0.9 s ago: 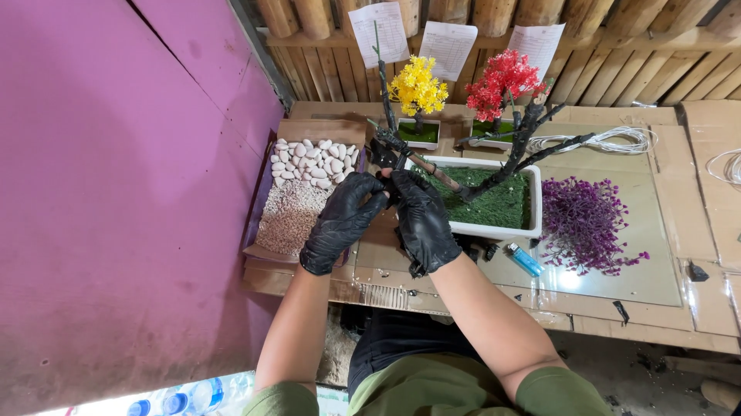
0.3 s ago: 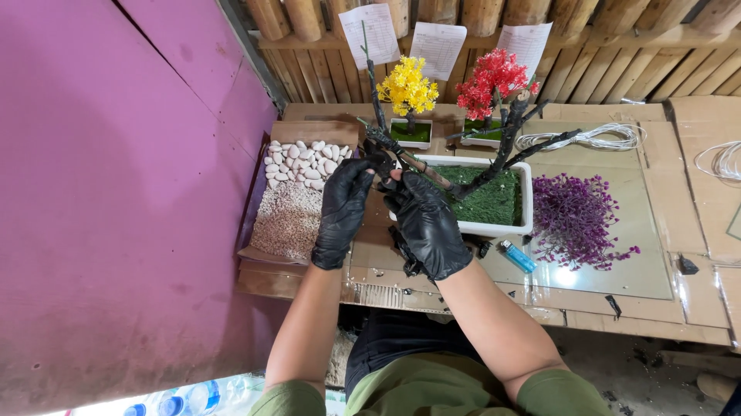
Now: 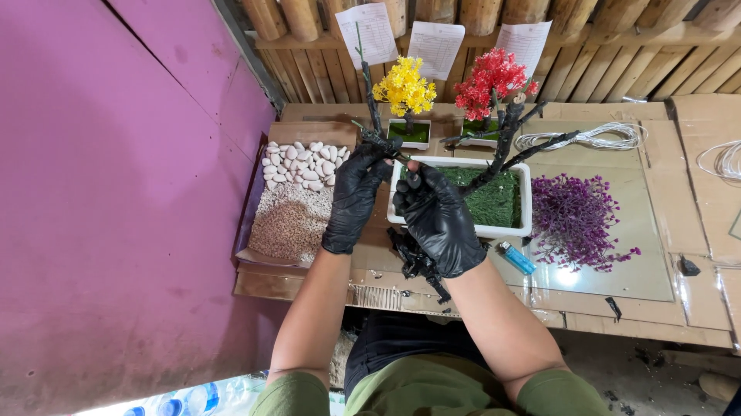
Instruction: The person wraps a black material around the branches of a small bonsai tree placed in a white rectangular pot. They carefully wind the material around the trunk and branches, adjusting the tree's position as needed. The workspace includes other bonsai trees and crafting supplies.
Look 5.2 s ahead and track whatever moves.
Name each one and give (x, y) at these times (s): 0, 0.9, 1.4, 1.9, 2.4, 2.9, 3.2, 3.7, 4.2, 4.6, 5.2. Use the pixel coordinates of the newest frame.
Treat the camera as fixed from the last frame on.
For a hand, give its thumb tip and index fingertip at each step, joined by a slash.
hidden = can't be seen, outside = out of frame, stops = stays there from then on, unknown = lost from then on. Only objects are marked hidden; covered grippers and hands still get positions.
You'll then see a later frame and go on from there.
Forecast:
black plastic wrapping strip: (395, 155) (403, 137) (401, 140) (391, 154) (386, 166) (378, 186) (385, 182) (402, 156) (403, 148) (402, 142) (396, 152)
left hand: (394, 152)/(396, 143) (397, 141)/(399, 124) (403, 135)/(401, 120) (405, 155)/(398, 147) (383, 181)/(379, 180) (379, 196)/(375, 197) (355, 187)/(365, 186) (402, 157)/(402, 142) (405, 152)/(403, 138) (403, 150)/(400, 130) (388, 142)/(399, 134)
right hand: (426, 172)/(414, 164) (431, 139)/(422, 133) (432, 135)/(427, 135) (443, 172)/(437, 159) (397, 177)/(397, 159) (381, 173)/(380, 175) (393, 183)/(391, 184) (422, 176)/(416, 168) (430, 150)/(417, 145) (429, 147)/(414, 142) (428, 149)/(412, 134)

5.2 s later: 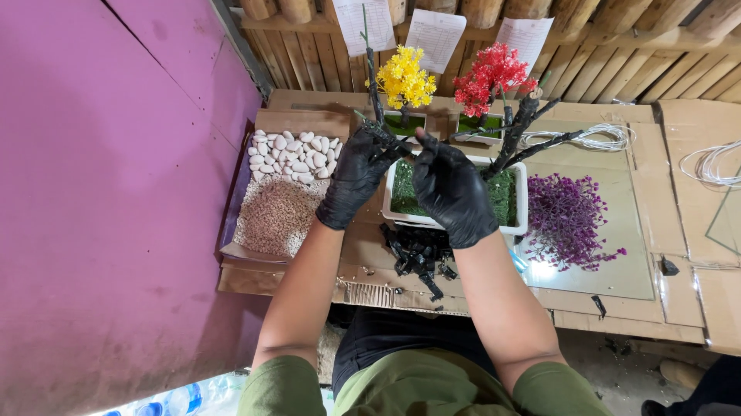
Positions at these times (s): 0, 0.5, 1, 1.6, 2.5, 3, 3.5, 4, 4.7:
black plastic wrapping strip: (399, 149) (392, 163) (382, 173) (396, 153) (403, 151) (404, 150) (407, 148) (410, 156) (400, 151)
left hand: (392, 138)/(402, 131) (391, 163)/(387, 162) (365, 163)/(371, 163) (404, 153)/(405, 145) (408, 152)/(408, 139) (413, 150)/(411, 137) (410, 152)/(406, 138) (412, 152)/(406, 140) (402, 158)/(402, 142)
right hand: (433, 147)/(416, 131) (402, 181)/(402, 166) (388, 168)/(381, 159) (412, 164)/(399, 165) (406, 160)/(419, 140) (416, 145)/(419, 139) (412, 141)/(416, 140) (419, 157)/(424, 155) (471, 232)/(469, 225)

